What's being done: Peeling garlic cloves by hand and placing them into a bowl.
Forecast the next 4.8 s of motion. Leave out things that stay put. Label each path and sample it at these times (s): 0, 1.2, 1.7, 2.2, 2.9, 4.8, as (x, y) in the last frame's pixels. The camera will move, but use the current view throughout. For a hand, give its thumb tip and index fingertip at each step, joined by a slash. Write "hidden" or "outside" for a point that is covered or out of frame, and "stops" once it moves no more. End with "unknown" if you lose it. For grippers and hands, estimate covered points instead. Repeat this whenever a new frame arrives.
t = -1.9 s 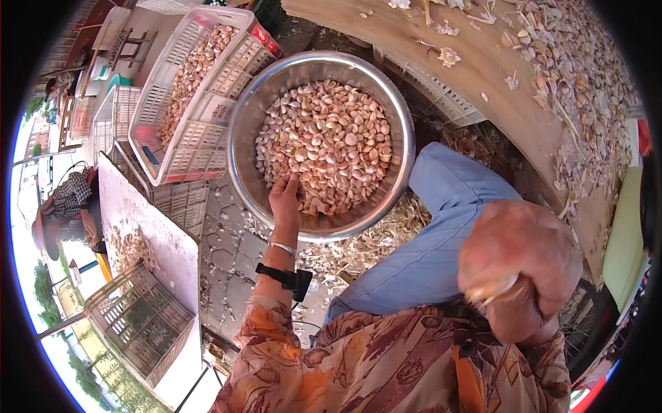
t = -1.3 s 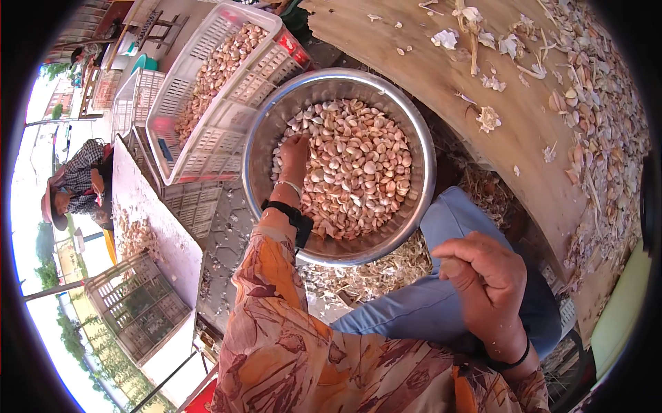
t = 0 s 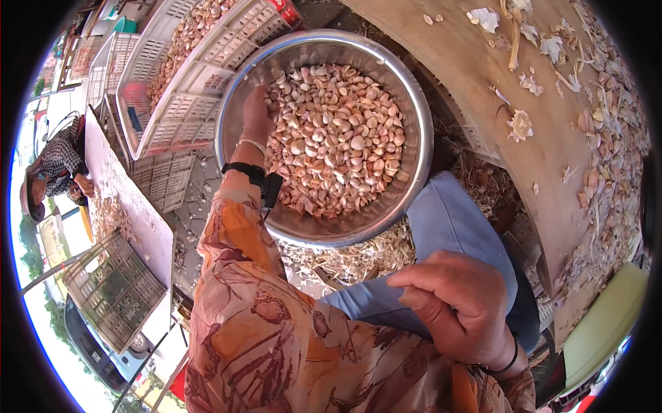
left hand: (265, 88)/(270, 92) (337, 68)/(334, 70) (342, 67)/(337, 73) (413, 270)/(413, 253) (464, 392)/(477, 377) (590, 229)/(599, 221)
right hand: (405, 298)/(398, 281) (391, 295)/(387, 278) (399, 300)/(393, 281) (457, 257)/(437, 231) (446, 353)/(446, 350) (596, 240)/(597, 237)

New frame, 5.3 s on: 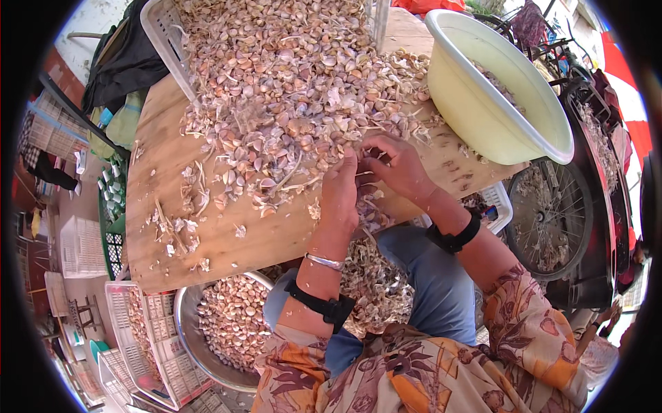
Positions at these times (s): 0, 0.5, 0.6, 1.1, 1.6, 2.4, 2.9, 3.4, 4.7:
pinkish garlic clove: hidden (371, 219) (367, 217) (349, 208) (331, 200) (332, 202) (333, 203) (326, 196) hidden
dark purple garlic clove: hidden hidden hidden hidden (298, 222) (310, 222) (316, 222) hidden hidden
left hand: (352, 153)/(364, 156) (370, 227)/(371, 199) (403, 320)/(400, 302) (340, 257)/(329, 235) (327, 211)/(318, 195) (407, 300)/(395, 303) (337, 215)/(319, 205) (333, 193)/(325, 185) outside
right hand: (368, 157)/(367, 145) (380, 144)/(375, 136) (374, 140)/(367, 132) (332, 146)/(320, 139) (332, 204)/(323, 183) (441, 256)/(422, 256) (341, 202)/(326, 197) (332, 186)/(325, 189) (323, 173)/(325, 179)

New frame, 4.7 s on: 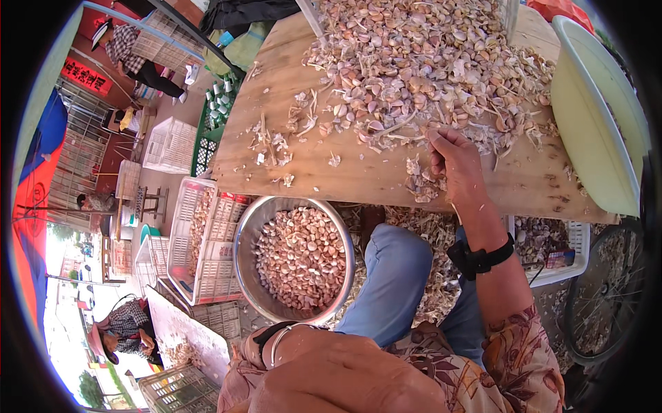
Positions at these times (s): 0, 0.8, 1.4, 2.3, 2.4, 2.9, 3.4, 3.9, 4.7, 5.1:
left hand: outside (335, 128)/(333, 121) (385, 154)/(393, 142) outside outside (451, 383)/(464, 403) (289, 224)/(287, 221) (359, 137)/(357, 130) outside (268, 264)/(270, 257)
right hand: (431, 133)/(432, 140) (417, 135)/(412, 145) (412, 145)/(408, 161) (429, 136)/(423, 141) (429, 138)/(423, 142) (428, 137)/(422, 141) (432, 132)/(429, 130) (428, 134)/(427, 132) (389, 119)/(388, 115) (385, 267)/(356, 260)

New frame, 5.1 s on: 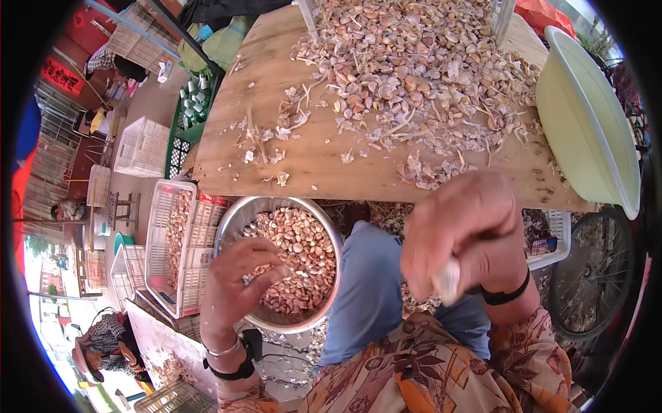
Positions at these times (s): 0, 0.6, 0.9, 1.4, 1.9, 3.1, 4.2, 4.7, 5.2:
beige garlic clove: (447, 280) (439, 176) (434, 150) (438, 123) hidden hidden hidden hidden hidden
left hand: (281, 271)/(283, 264) (356, 131)/(358, 126) (336, 126)/(336, 125) (329, 109)/(326, 106) (346, 108)/(340, 102) (301, 188)/(307, 180) (431, 116)/(433, 127) outside (292, 291)/(296, 268)
right hand: (463, 258)/(429, 256) (546, 309)/(516, 326) (437, 147)/(416, 147) (439, 127)/(436, 126) (426, 128)/(422, 127) (439, 111)/(436, 120) (457, 115)/(447, 118) (459, 109)/(440, 115) (453, 159)/(430, 133)

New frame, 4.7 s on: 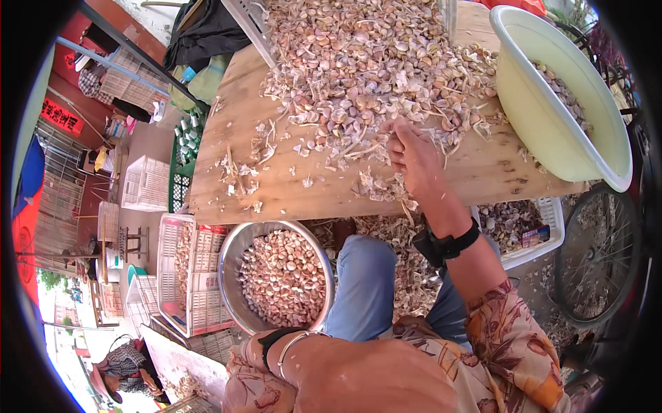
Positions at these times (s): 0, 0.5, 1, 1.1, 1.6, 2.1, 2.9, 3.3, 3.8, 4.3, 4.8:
small garlic clove: hidden (372, 189) (349, 273) (312, 255) hidden hidden hidden hidden hidden hidden hidden
tan garlic clove: hidden (256, 287) (295, 287) (274, 297) hidden hidden hidden hidden hidden hidden hidden
white-pink garlic clove: hidden hidden hidden hidden hidden hidden hidden hidden hidden (291, 184) (308, 155)
left hand: outside (253, 296)/(258, 278) (284, 287)/(288, 277) (265, 303)/(266, 293) (521, 268)/(521, 234) (283, 139)/(292, 134) (276, 151)/(281, 146) (289, 148)/(295, 142) (283, 151)/(288, 145) (293, 147)/(302, 142) (298, 153)/(315, 153)
right hand: (400, 119)/(384, 129) (384, 171)/(363, 151) (340, 272)/(312, 258) (303, 274)/(280, 251) (350, 270)/(344, 263) (370, 227)/(365, 219) (361, 102)/(360, 98) (337, 113)/(335, 111) (344, 131)/(341, 129) (301, 165)/(297, 164) (352, 97)/(352, 96)

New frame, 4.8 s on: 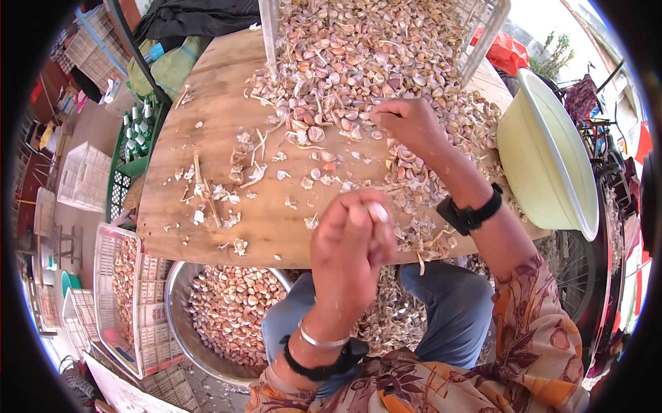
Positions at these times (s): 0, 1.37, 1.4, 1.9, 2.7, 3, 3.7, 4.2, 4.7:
yellowish garlic clove: hidden (432, 245) (451, 295) (464, 175) (606, 164) hidden hidden hidden hidden
handful of garlic cloves: hidden (318, 206) (324, 206) (337, 208) (355, 210) (404, 214) (386, 212) (372, 211) (328, 201)
left hand: (364, 206)/(384, 208) (299, 187)/(308, 185) (306, 188)/(316, 185) (341, 186)/(352, 190) (344, 183)/(354, 181) (389, 189)/(403, 192) (357, 186)/(367, 186) (364, 193)/(376, 193) (314, 183)/(326, 177)
right hand: (378, 128)/(374, 125) (447, 202)/(407, 209) (474, 249)/(426, 260) (475, 175)/(463, 170) (612, 160)/(614, 148) (442, 174)/(440, 172) (445, 170)/(437, 161) (531, 393)/(527, 404) (387, 159)/(383, 154)

